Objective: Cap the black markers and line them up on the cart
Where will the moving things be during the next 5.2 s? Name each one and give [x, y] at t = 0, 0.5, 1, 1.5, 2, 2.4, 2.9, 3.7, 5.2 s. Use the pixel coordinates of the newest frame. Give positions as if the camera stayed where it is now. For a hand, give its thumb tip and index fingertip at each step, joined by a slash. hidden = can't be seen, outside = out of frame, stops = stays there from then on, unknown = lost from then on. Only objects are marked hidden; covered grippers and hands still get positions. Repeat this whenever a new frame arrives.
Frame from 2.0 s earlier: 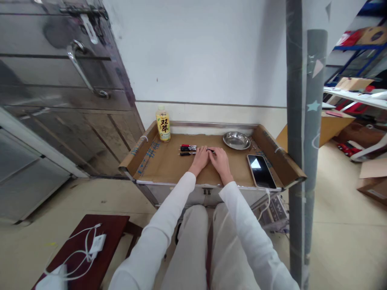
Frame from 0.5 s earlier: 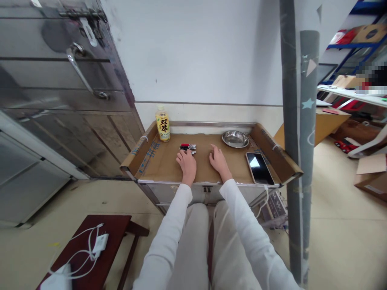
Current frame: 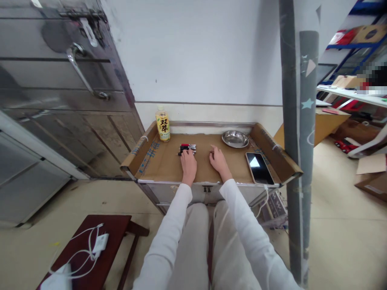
black marker: [184, 153] [185, 153] [185, 153] [185, 153] [185, 153] [183, 152] [192, 150] [206, 146] [202, 146]
left hand: [190, 155]/[193, 153] [195, 156]/[196, 153] [200, 158]/[203, 158] [200, 158]/[203, 158] [200, 158]/[203, 158] [191, 156]/[190, 151] [190, 157]/[188, 153] [199, 144]/[201, 141] [196, 144]/[195, 142]
right hand: [212, 154]/[210, 146] [211, 155]/[207, 155] [211, 155]/[207, 155] [211, 155]/[207, 155] [212, 155]/[207, 155] [211, 155]/[207, 155] [211, 155]/[207, 155] [211, 147]/[208, 147] [210, 150]/[206, 149]

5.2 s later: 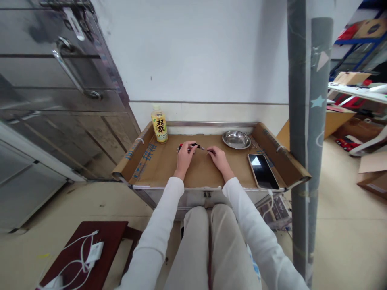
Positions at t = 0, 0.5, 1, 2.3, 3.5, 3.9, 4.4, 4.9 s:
black marker: [201, 148] [206, 150] [209, 150] [206, 149] stops
black marker: [184, 153] [184, 153] [184, 153] [184, 153] [187, 153] [188, 153] [203, 154] [205, 152]
left hand: [195, 146]/[194, 143] [202, 153]/[201, 151] [210, 157]/[208, 154] [201, 150]/[200, 147] [189, 154]/[189, 151] [192, 155]/[191, 153] [205, 156]/[205, 150] [204, 153]/[205, 142]

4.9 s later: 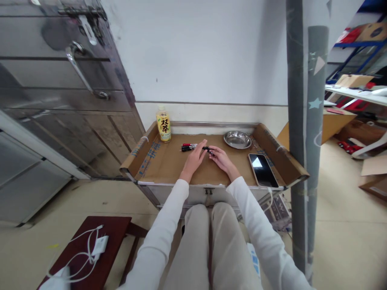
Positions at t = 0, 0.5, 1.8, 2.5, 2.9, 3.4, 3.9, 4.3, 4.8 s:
left hand: [206, 151]/[207, 141] [201, 148]/[201, 142] [200, 155]/[204, 159] [201, 155]/[205, 154] stops
right hand: [210, 151]/[210, 148] [212, 150]/[212, 148] [208, 155]/[206, 156] [208, 156]/[206, 156] [208, 156]/[206, 157] [208, 156]/[206, 156] [211, 155]/[207, 155] [214, 155]/[210, 156] [215, 154]/[212, 154]

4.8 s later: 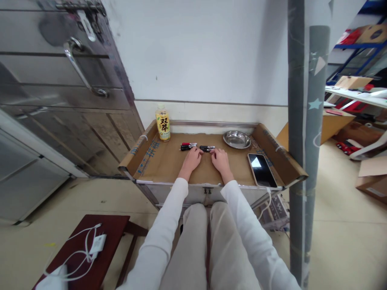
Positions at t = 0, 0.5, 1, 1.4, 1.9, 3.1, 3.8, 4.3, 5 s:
black marker: [187, 149] [188, 148] [189, 149] [188, 149] [205, 150] [204, 147] [205, 148] [206, 152] [205, 152]
left hand: [199, 154]/[203, 154] [192, 153]/[192, 147] [189, 153]/[188, 149] [188, 153]/[187, 150] [203, 152]/[206, 149] [200, 148]/[199, 145] [194, 145]/[193, 143] [201, 154]/[201, 154] [200, 153]/[202, 152]
right hand: [214, 154]/[211, 154] [214, 154]/[210, 153] [207, 157]/[202, 154] [208, 156]/[205, 152] [211, 154]/[208, 144] [209, 155]/[206, 150] [212, 150]/[209, 150] [212, 150]/[207, 148] [208, 155]/[202, 152]

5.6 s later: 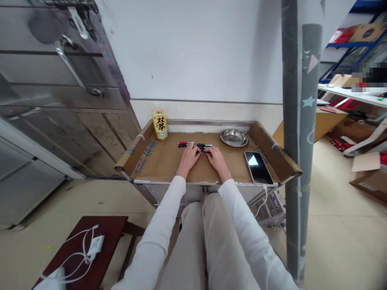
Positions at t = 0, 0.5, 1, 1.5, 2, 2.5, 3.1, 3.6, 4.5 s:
black marker: [185, 146] [185, 146] [185, 146] [186, 146] [186, 146] [186, 145] [202, 148] stops
left hand: [199, 153]/[200, 153] [200, 153]/[200, 154] [194, 150]/[195, 149] [188, 151]/[189, 146] [187, 151]/[186, 145] [188, 147]/[187, 146] [202, 151]/[204, 145] [194, 146]/[195, 142] [197, 150]/[198, 149]
right hand: [208, 154]/[203, 152] [213, 154]/[208, 156] [212, 153]/[208, 154] [212, 154]/[207, 154] [208, 157]/[201, 152] [210, 154]/[206, 144] [206, 155]/[201, 150] stops

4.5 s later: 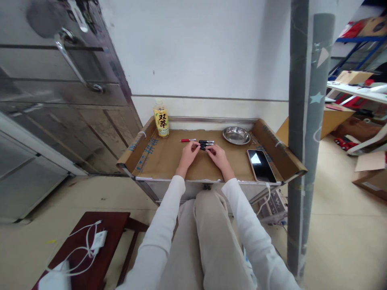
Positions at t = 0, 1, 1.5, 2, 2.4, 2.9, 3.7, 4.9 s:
red marker: [189, 140] [189, 140] [189, 140] [189, 140] [189, 140] [190, 144] [195, 146] [203, 146]
left hand: [200, 147]/[200, 146] [202, 154]/[203, 153] [201, 152]/[201, 149] [199, 148]/[200, 145] [191, 148]/[191, 138] [190, 146]/[189, 145] [197, 145]/[197, 145] [200, 145]/[200, 141]

